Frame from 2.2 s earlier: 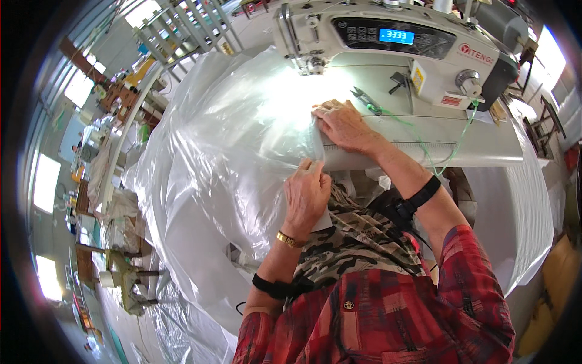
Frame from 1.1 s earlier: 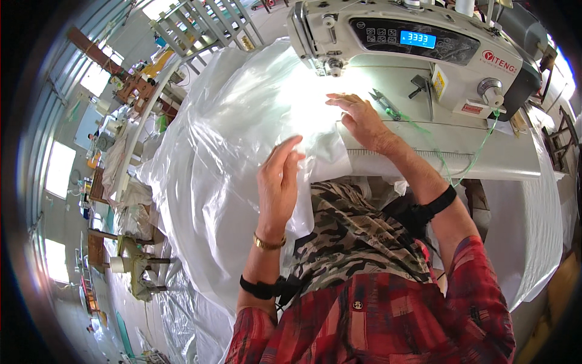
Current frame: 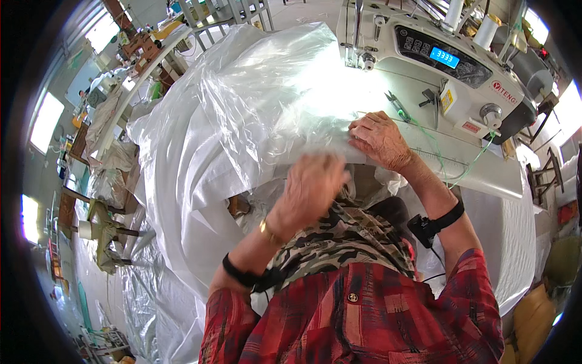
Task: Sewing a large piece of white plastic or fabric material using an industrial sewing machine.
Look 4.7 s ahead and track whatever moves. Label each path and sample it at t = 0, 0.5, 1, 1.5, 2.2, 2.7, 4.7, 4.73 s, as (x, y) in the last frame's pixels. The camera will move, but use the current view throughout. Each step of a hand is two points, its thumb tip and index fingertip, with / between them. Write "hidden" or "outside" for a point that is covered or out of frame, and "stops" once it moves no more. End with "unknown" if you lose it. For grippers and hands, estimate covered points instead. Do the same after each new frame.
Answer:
left hand: (341, 177)/(339, 164) (325, 139)/(320, 146) (331, 131)/(327, 123) (322, 107)/(316, 101) (319, 92)/(309, 92) (333, 100)/(328, 92) (342, 122)/(340, 119) (342, 122)/(340, 119)
right hand: (353, 142)/(355, 135) (356, 135)/(356, 126) (341, 119)/(336, 110) (347, 102)/(342, 98) (344, 109)/(350, 109) (349, 108)/(353, 103) (357, 168)/(358, 161) (356, 168)/(358, 161)

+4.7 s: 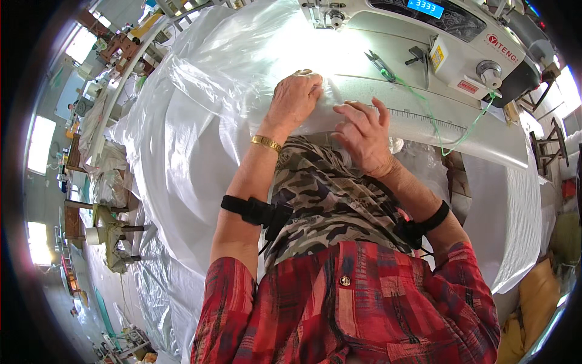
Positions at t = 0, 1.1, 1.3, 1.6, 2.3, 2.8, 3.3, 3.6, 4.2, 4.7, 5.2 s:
large translucent white plastic sheet: (205, 118) (204, 123) (205, 121) (206, 120) (210, 101) (205, 110) (206, 113) (206, 115) (203, 122) (208, 112) (215, 88)
left hand: (319, 88)/(316, 86) (320, 87)/(316, 85) (323, 87)/(319, 86) (326, 92)/(322, 88) (324, 100)/(326, 92) (323, 105)/(328, 96) (320, 108)/(328, 96) (318, 110)/(325, 99) (316, 123)/(328, 110) (322, 132)/(327, 121) (306, 122)/(315, 116)
right hand: (338, 136)/(338, 129) (338, 135)/(339, 131) (343, 135)/(343, 130) (345, 139)/(345, 131) (332, 105)/(342, 101) (336, 115)/(342, 118) (335, 123)/(337, 119) (333, 128)/(333, 123) (331, 138)/(334, 134) (332, 88)/(332, 80) (321, 86)/(326, 74)

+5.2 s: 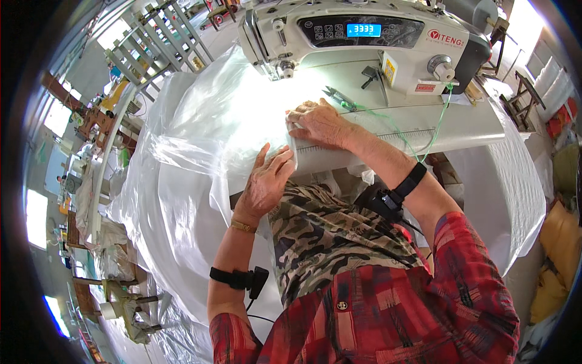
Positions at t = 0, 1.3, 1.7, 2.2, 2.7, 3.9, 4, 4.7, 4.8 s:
large translucent white plastic sheet: (195, 159) (184, 172) (188, 184) (180, 174) (176, 177) (206, 212) (206, 211) (210, 225) (230, 210)
thread snips with green cord: (339, 98) (339, 98) (331, 94) (297, 111) (304, 110) hidden hidden hidden hidden
left hand: (286, 171)/(292, 164) (264, 111)/(263, 106) (254, 104)/(257, 101) (245, 117)/(242, 110) (246, 115)/(244, 109) (141, 224)/(128, 222) (134, 230)/(122, 229) (149, 245)/(144, 253) (133, 245)/(140, 243)
right hand: (291, 134)/(292, 120) (296, 123)/(295, 115) (330, 105)/(338, 88) (306, 116)/(311, 113) (308, 119)/(310, 111) (386, 98)/(375, 99) (388, 95)/(377, 96) (371, 88)/(370, 91) (374, 87)/(374, 90)

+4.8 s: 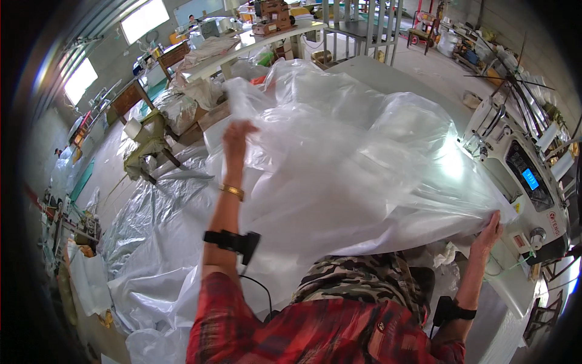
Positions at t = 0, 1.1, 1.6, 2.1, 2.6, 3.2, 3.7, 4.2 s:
large translucent white plastic sheet: (332, 182) (350, 178) (377, 193) (385, 197) (361, 187) (398, 195) (473, 212) (383, 215)
left hand: (247, 120)/(251, 125) (187, 122)/(188, 113) (289, 284)/(302, 273) (348, 165)/(350, 130) (355, 124)/(360, 112) (434, 129)/(435, 121) (488, 74)/(469, 73) (433, 158)/(413, 150)
right hand: (496, 211)/(492, 212) (498, 215)/(487, 225) (494, 217)/(481, 223) (507, 234)/(499, 235) (450, 207)/(454, 198) (410, 250)/(409, 235) (459, 293)/(456, 277) (472, 251)/(481, 239)

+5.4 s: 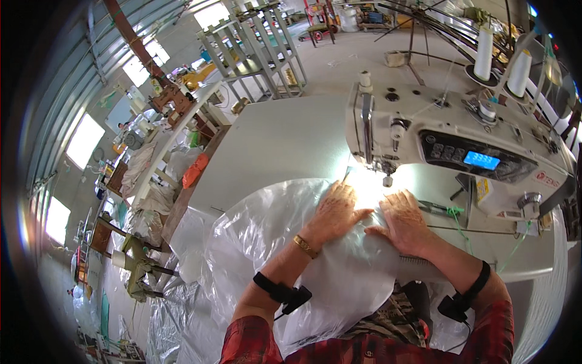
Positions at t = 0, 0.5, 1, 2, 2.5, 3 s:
large translucent white plastic sheet: (291, 259) (291, 247) (294, 245) (293, 249) (298, 251) (310, 249)
right hand: (366, 231)/(382, 207) (369, 233)/(377, 208) (368, 236)/(373, 202) (369, 235)/(373, 203) stops

